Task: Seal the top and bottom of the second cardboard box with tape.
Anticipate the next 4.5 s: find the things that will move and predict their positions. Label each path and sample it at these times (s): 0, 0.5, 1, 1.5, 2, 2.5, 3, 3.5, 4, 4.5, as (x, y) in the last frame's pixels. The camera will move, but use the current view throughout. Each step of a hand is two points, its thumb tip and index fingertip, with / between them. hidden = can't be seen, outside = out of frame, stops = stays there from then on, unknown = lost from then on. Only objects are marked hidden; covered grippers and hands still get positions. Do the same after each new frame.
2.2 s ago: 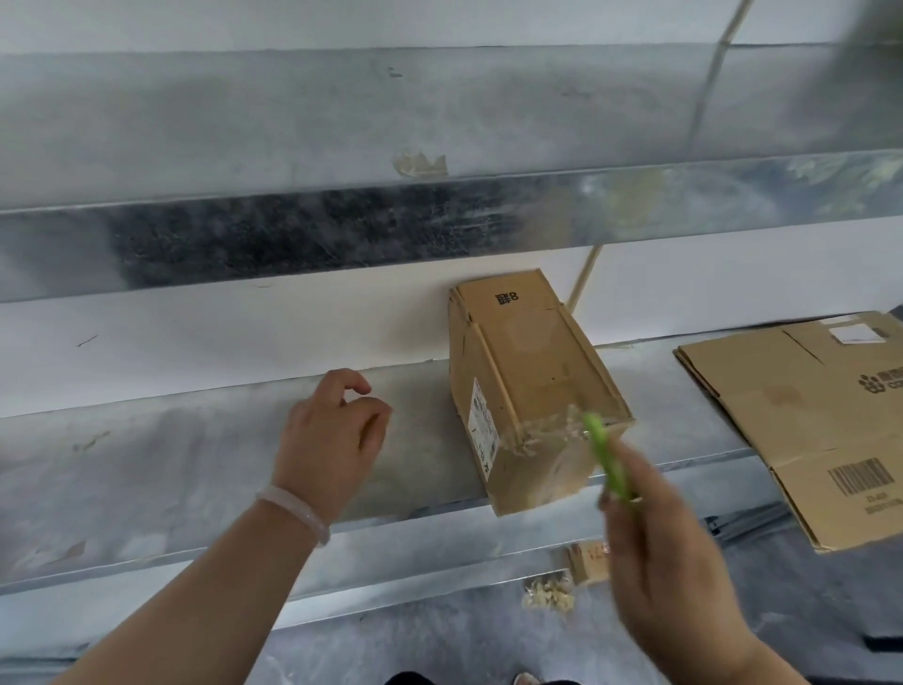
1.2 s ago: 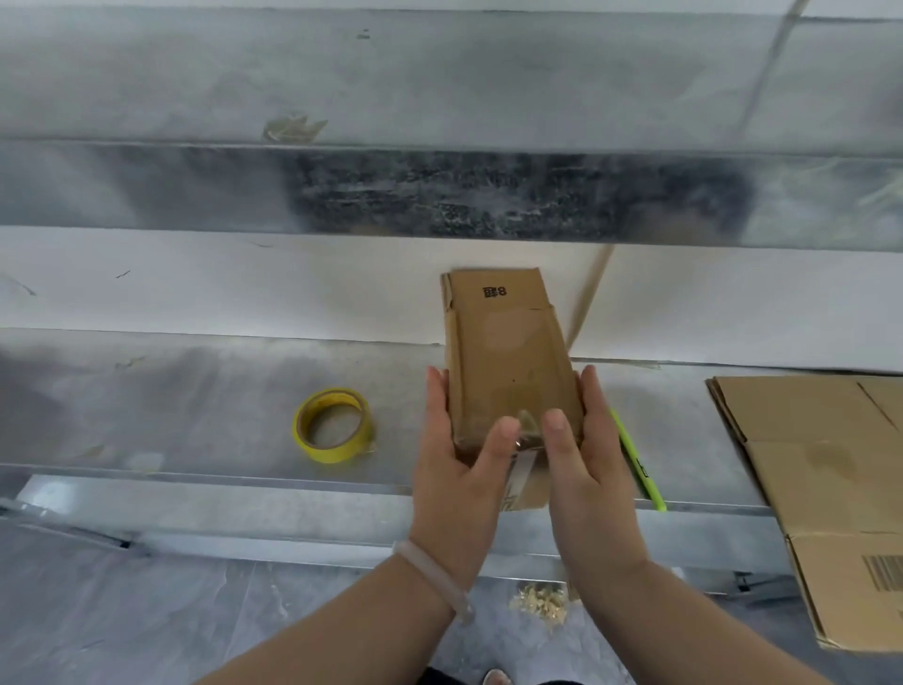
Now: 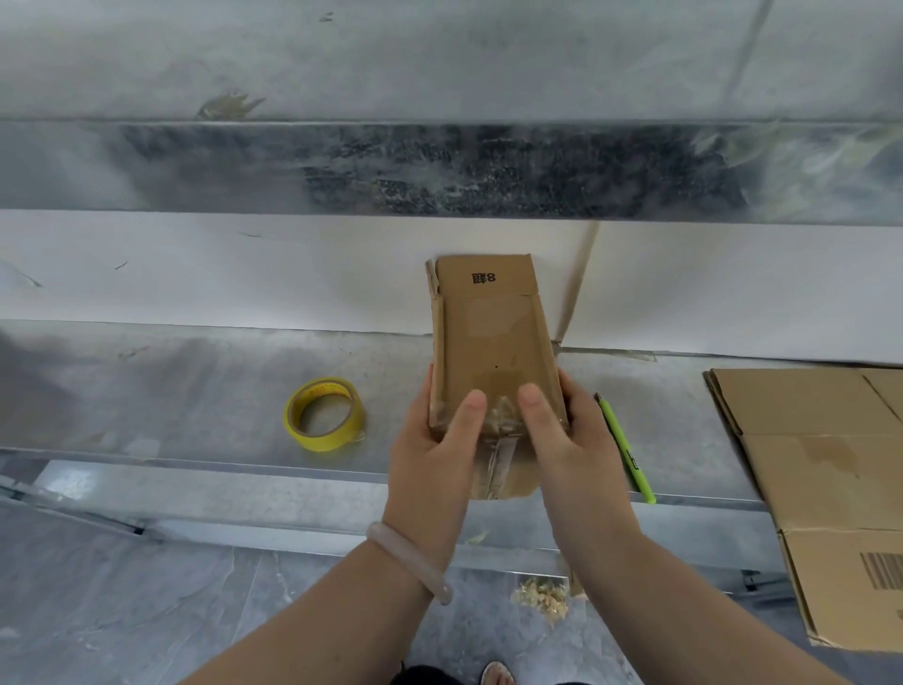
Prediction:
small cardboard box: (494, 367) (496, 370) (495, 371) (498, 375) (496, 375) (497, 380) (493, 389) (504, 406) (482, 393) (497, 414)
left hand: (471, 393)/(468, 358) (447, 391)/(470, 371) (457, 416)/(436, 366) (424, 402)/(460, 379) (456, 403)/(460, 368) (456, 402)/(462, 364) (498, 440)/(473, 370) (372, 383)/(374, 376) (432, 334)/(433, 295) (481, 371)/(471, 337)
right hand: (524, 389)/(525, 365) (551, 397)/(531, 357) (556, 416)/(536, 374) (583, 399)/(544, 370) (553, 399)/(531, 368) (550, 396)/(534, 364) (554, 405)/(566, 341) (594, 385)/(641, 330) (524, 337)/(539, 290) (509, 360)/(533, 314)

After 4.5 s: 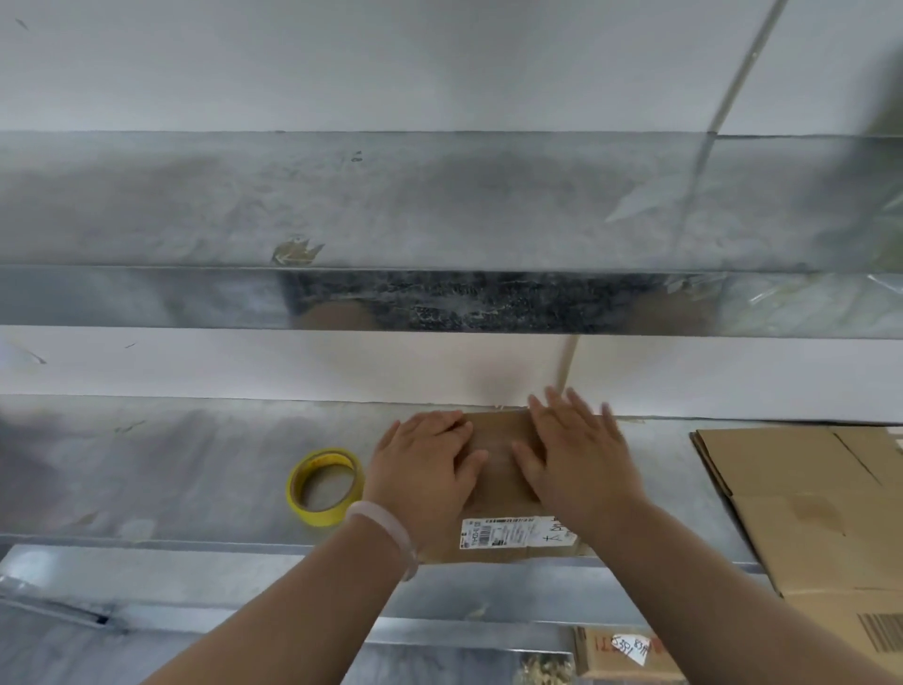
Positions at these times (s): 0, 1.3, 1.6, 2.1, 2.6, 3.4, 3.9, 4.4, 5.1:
small cardboard box: (501, 484) (509, 487) (510, 487) (504, 479) (482, 478) (474, 483) (484, 474) (452, 449) outside
left hand: (486, 445)/(474, 410) (445, 430)/(411, 396) (452, 439)/(441, 394) (359, 417)/(408, 415) (376, 447)/(385, 430) (398, 517)/(398, 521) (402, 492)/(368, 419) (306, 458)/(320, 442) outside
right hand: (511, 433)/(530, 386) (561, 434)/(579, 398) (564, 432)/(576, 392) (624, 394)/(591, 407) (582, 430)/(573, 445) (503, 481)/(553, 425) (620, 434)/(609, 412) (586, 410)/(589, 391) (68, 438)/(73, 430)

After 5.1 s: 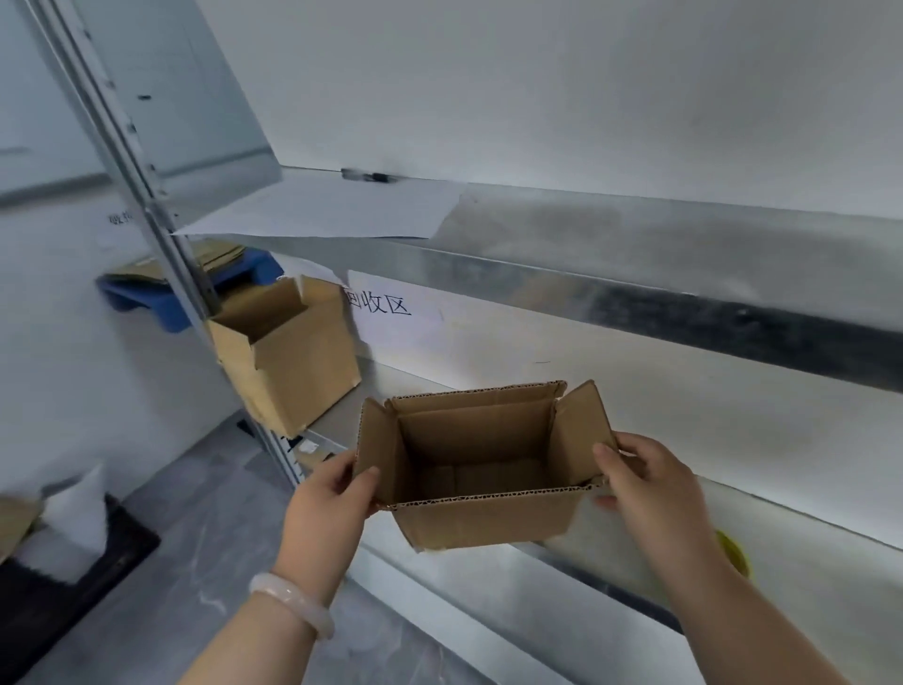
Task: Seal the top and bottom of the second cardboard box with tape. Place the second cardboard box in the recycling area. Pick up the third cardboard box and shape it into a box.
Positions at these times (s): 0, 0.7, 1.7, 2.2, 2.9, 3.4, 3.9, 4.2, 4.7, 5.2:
small cardboard box: (483, 469) (343, 385) (319, 366) (290, 351) (286, 345) hidden hidden hidden hidden hidden
left hand: (374, 468)/(388, 451) (289, 420)/(267, 394) (275, 408)/(261, 365) (244, 396)/(258, 372) (421, 419)/(452, 381) outside outside outside outside outside
right hand: (597, 442)/(595, 436) (425, 336)/(419, 339) (371, 361)/(389, 369) (344, 345)/(356, 359) (440, 448)/(507, 408) unknown

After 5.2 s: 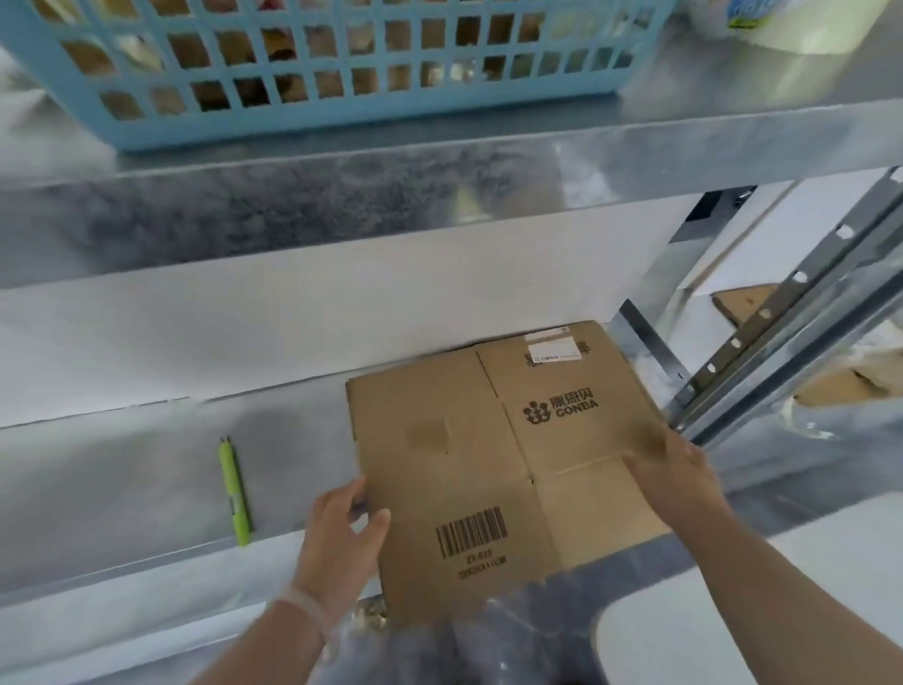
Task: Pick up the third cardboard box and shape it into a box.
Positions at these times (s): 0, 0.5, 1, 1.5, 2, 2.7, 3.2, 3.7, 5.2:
CONBA-printed cardboard box: (511, 466) (495, 482) (442, 445) (470, 386) (461, 380) (449, 432) (449, 453) (460, 447) (468, 448)
left hand: (392, 511)/(378, 482) (364, 489)/(333, 444) (241, 498)/(241, 470) (248, 464)/(258, 427) (267, 377)/(206, 341) (312, 449)/(210, 379) (390, 526)/(257, 439) (392, 535)/(263, 442) (316, 456)/(312, 440)
right hand: (623, 453)/(652, 432) (629, 454)/(655, 449) (620, 453)/(621, 432) (662, 415)/(649, 381) (612, 349)/(655, 302) (595, 379)/(645, 270) (648, 441)/(593, 331) (670, 483)/(611, 336) (611, 452)/(620, 444)

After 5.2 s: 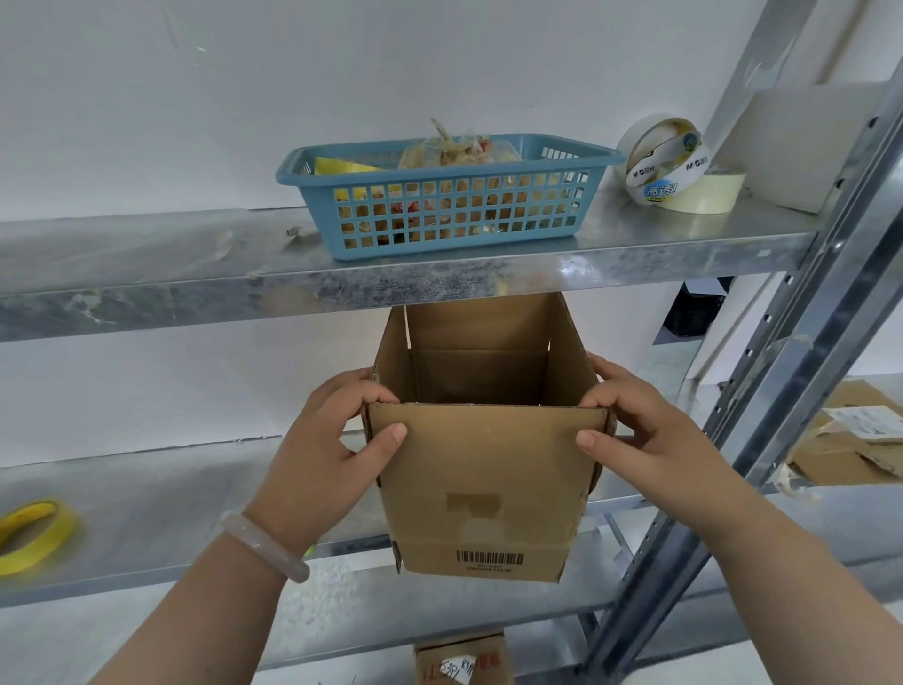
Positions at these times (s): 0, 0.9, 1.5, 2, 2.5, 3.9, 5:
CONBA-printed cardboard box: (488, 435) (476, 435) (467, 446) (467, 447) (464, 445) (438, 454) (399, 436)
left hand: (397, 425)/(399, 408) (399, 433)/(375, 406) (376, 414)/(319, 364) (432, 470)/(427, 424) (378, 442)/(388, 419) (379, 446)/(373, 399) (340, 432)/(331, 389)
right hand: (574, 429)/(576, 419) (534, 457)/(585, 362) (580, 378)/(587, 355) (556, 405)/(570, 369) (552, 430)/(555, 383) (502, 422)/(490, 385) (442, 413)/(459, 365)

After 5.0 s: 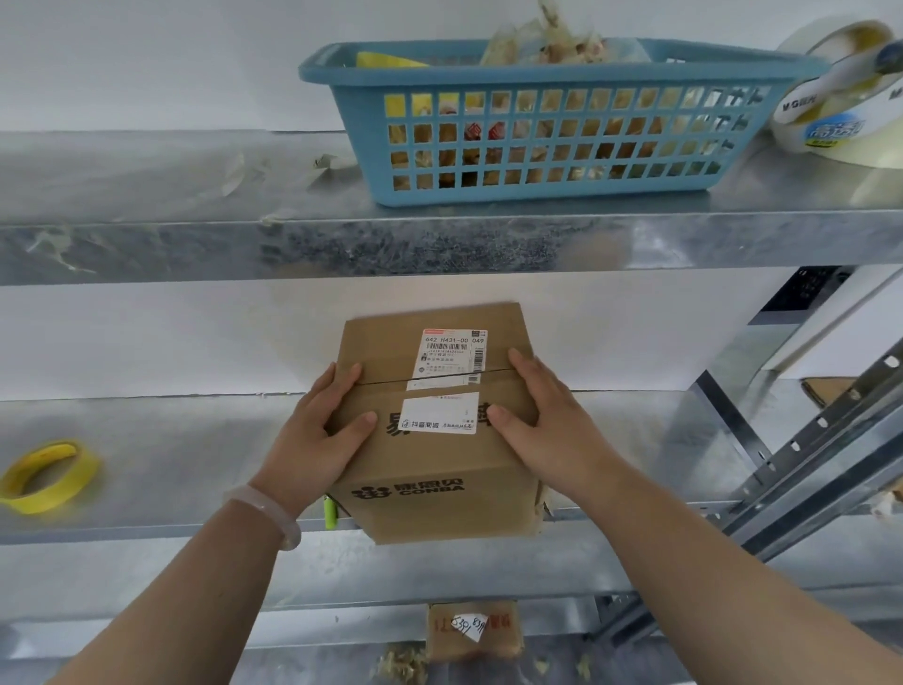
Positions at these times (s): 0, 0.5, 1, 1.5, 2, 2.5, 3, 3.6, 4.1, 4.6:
CONBA-printed cardboard box: (437, 421) (479, 415) (463, 429) (540, 431) (515, 420) (574, 422) (537, 429) (552, 423) (550, 438) (512, 431)
left hand: (370, 410)/(361, 359) (424, 408)/(407, 354) (407, 427)/(387, 372) (487, 419)/(465, 364) (449, 376)/(450, 328) (499, 408)/(507, 361) (462, 418)/(468, 375) (464, 437)/(470, 447) (468, 444)/(502, 470) (423, 469)/(379, 445)
right hand: (492, 402)/(514, 343) (538, 407)/(557, 352) (531, 424)/(547, 362) (601, 417)/(613, 362) (590, 400)/(591, 351) (642, 398)/(643, 348) (606, 417)/(615, 362) (622, 421)/(643, 378) (633, 424)/(642, 385) (587, 426)/(604, 381)

